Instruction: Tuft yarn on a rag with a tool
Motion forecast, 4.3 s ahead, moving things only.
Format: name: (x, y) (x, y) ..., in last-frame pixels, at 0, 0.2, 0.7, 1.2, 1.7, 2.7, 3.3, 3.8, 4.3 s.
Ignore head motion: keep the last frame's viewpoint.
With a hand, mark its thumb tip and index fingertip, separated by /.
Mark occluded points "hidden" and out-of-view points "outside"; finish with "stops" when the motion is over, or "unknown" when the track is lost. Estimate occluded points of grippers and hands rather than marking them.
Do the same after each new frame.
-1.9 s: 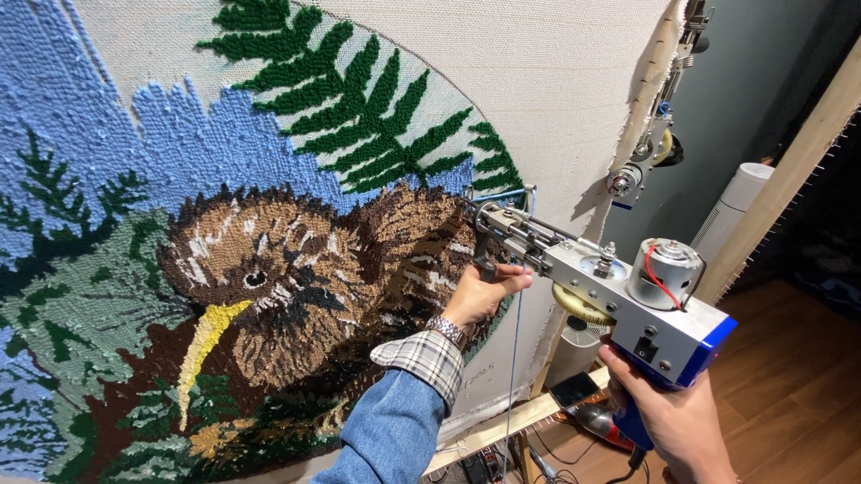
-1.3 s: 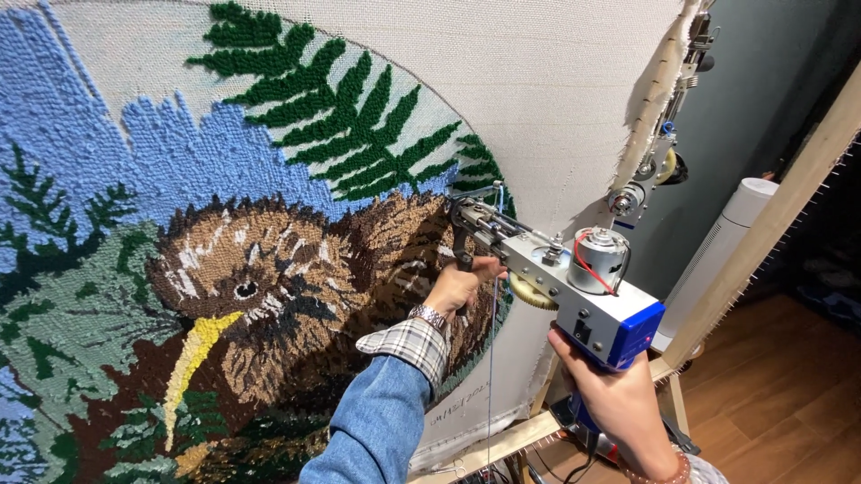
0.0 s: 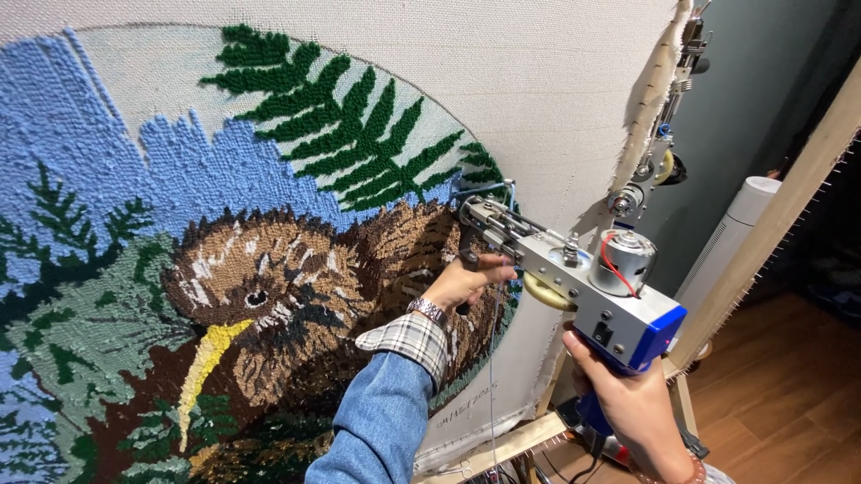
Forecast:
silver and blue tufting gun: (581, 286) (587, 294) (580, 295) (540, 279) (531, 278) (542, 282) (530, 291) (546, 293) (551, 293)
left hand: (510, 272)/(511, 263) (506, 279)/(514, 279) (493, 282)/(495, 280) (467, 270)/(473, 271) (463, 270)/(470, 271) (472, 271)/(478, 272) (472, 268)/(464, 292) (482, 271)/(480, 280) (482, 270)/(481, 274)
right hand: (570, 338)/(577, 332) (579, 348)/(592, 337) (570, 348)/(581, 343) (531, 327)/(543, 329) (522, 325)/(535, 321) (530, 327)/(543, 327) (518, 348)/(539, 302) (532, 339)/(545, 329) (536, 343)/(550, 331)

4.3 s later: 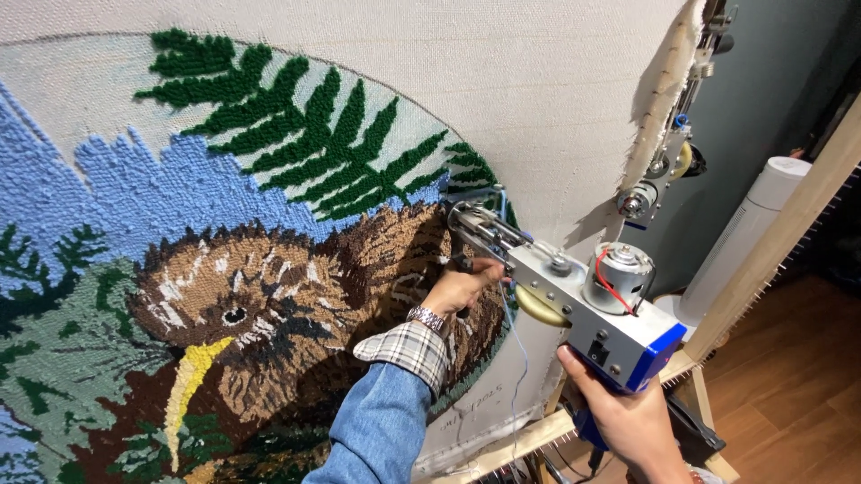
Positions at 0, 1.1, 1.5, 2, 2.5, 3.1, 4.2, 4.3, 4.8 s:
silver and blue tufting gun: (576, 298) (607, 307) (612, 300) (611, 288) (630, 289) (621, 291) (592, 297) (591, 297) (583, 289)
left hand: (499, 273)/(497, 275) (517, 286)/(518, 281) (442, 241)/(431, 225) (418, 200)/(417, 193) (433, 219)/(430, 216) (424, 200)/(424, 197) (509, 283)/(506, 285) stops
right hand: (564, 359)/(577, 343) (593, 354)/(603, 355) (601, 347)/(612, 349) (601, 337)/(613, 343) (617, 335)/(629, 336) (609, 338)/(621, 345) (579, 344)/(589, 340) (578, 345)/(588, 340) (570, 336)/(581, 333)

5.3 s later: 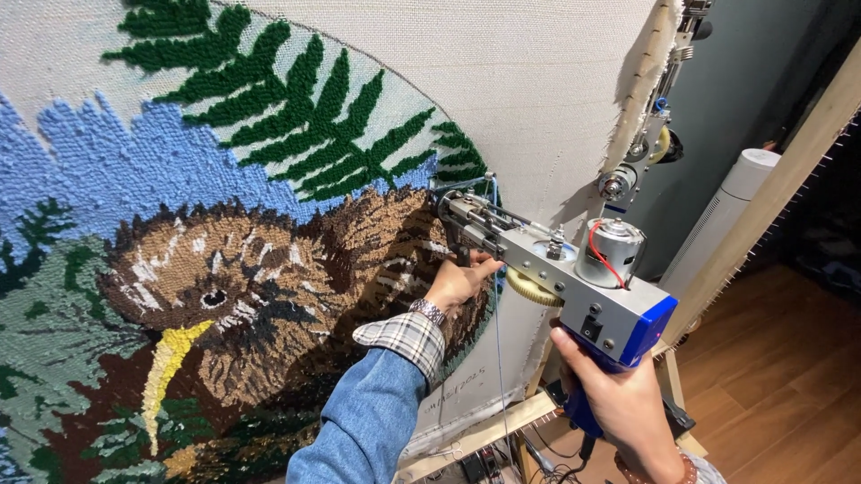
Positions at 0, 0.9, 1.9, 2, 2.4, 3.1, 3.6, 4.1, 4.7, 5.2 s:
silver and blue tufting gun: (569, 280) (564, 289) (617, 301) (631, 302) (610, 295) (584, 290) (552, 284) (560, 292) (619, 298) (638, 302)
left hand: (499, 262)/(494, 265) (491, 266)/(491, 259) (520, 278)/(528, 283) (526, 276)/(535, 279) (518, 275)/(517, 269) (507, 270)/(508, 282) (488, 259)/(487, 257) (488, 263)/(487, 259) (527, 278)/(528, 278) (540, 277)/(544, 280)
right hand: (557, 331)/(569, 343) (556, 346)/(572, 317) (607, 356)/(614, 356) (619, 354)/(629, 358) (602, 348)/(605, 348) (576, 340)/(587, 342) (548, 342)/(563, 309) (559, 348)/(576, 318) (609, 352)/(620, 353) (630, 356)/(642, 356)

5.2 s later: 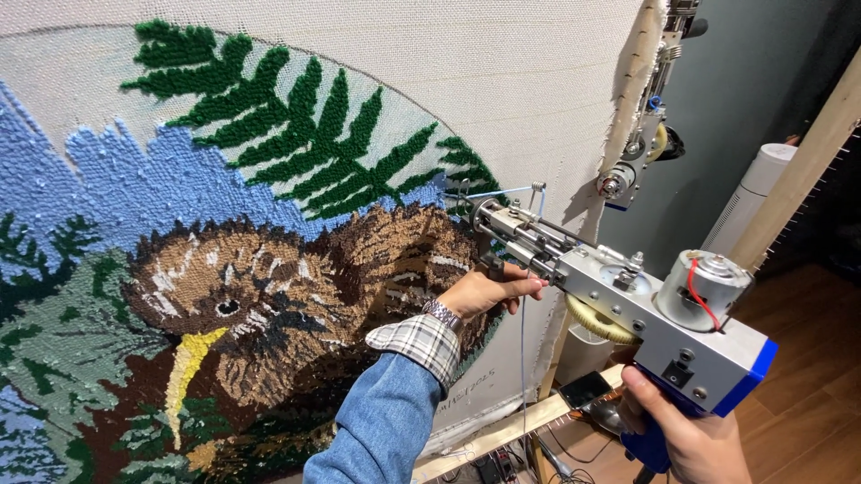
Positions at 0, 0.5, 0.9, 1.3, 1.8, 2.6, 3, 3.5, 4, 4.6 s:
silver and blue tufting gun: (639, 315) (648, 317) (642, 313) (642, 313) (638, 314) (624, 317) (610, 314) (582, 300) (565, 299) (567, 306)
left hand: (537, 287)/(542, 290) (504, 279)/(499, 249) (428, 202)/(421, 192) (416, 206)/(415, 201) (433, 216)/(424, 204) (523, 301)/(526, 287) (525, 301)/(528, 300) (511, 282)/(510, 282) (497, 280)/(496, 270) (495, 281)/(497, 275)
right hand: (629, 373)/(642, 373) (636, 372)/(649, 367) (630, 367)/(640, 367) (633, 367)/(641, 375) (628, 371)/(636, 372) (615, 377)/(626, 389) (603, 372)/(615, 354) (573, 362)/(589, 339) (562, 378)/(578, 334) (569, 378)/(579, 337)

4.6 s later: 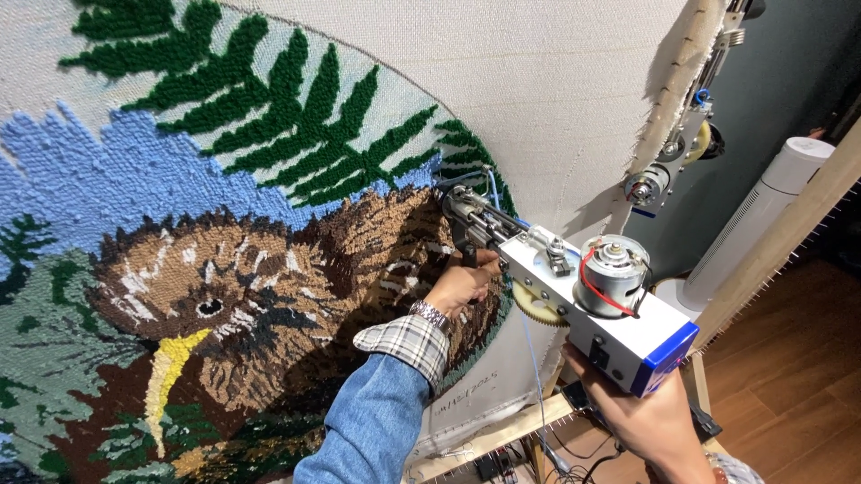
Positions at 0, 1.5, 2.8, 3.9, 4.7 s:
silver and blue tufting gun: (576, 294) (690, 311) (642, 309) (637, 310) (582, 298)
left hand: (500, 267)/(502, 261) (553, 281)/(562, 265) (541, 279)/(538, 281) (538, 273)/(530, 272) (506, 264)/(506, 257)
right hand: (578, 368)/(589, 326) (680, 368)/(691, 361) (634, 365)/(649, 379) (628, 369)/(647, 345) (565, 376)/(582, 340)

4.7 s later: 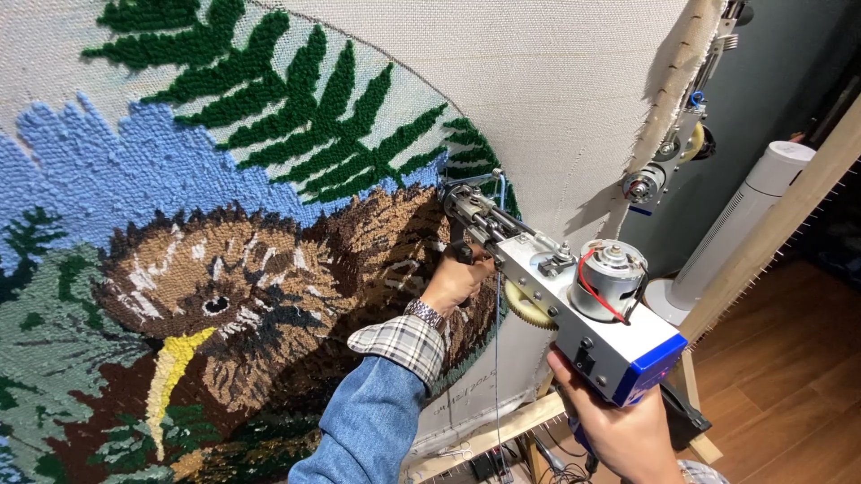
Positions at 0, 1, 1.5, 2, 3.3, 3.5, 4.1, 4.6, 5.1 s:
silver and blue tufting gun: (570, 296) (598, 293) (631, 300) (636, 297) (647, 301) (645, 300) (639, 301) (631, 302) (635, 315)
left hand: (496, 264)/(496, 257) (513, 264)/(511, 268) (537, 264)/(538, 269) (535, 267)/(529, 260) (455, 194)/(446, 182) (450, 190)/(447, 183) (453, 212)/(453, 202) (517, 279)/(517, 261) (539, 302)/(536, 302)
right hand: (555, 372)/(572, 337) (580, 355)/(591, 352) (619, 362)/(631, 344) (620, 360)/(633, 359) (632, 358)/(649, 366) (629, 360)/(643, 364) (629, 363)/(643, 355) (622, 367)/(636, 350) (627, 381)/(638, 362)

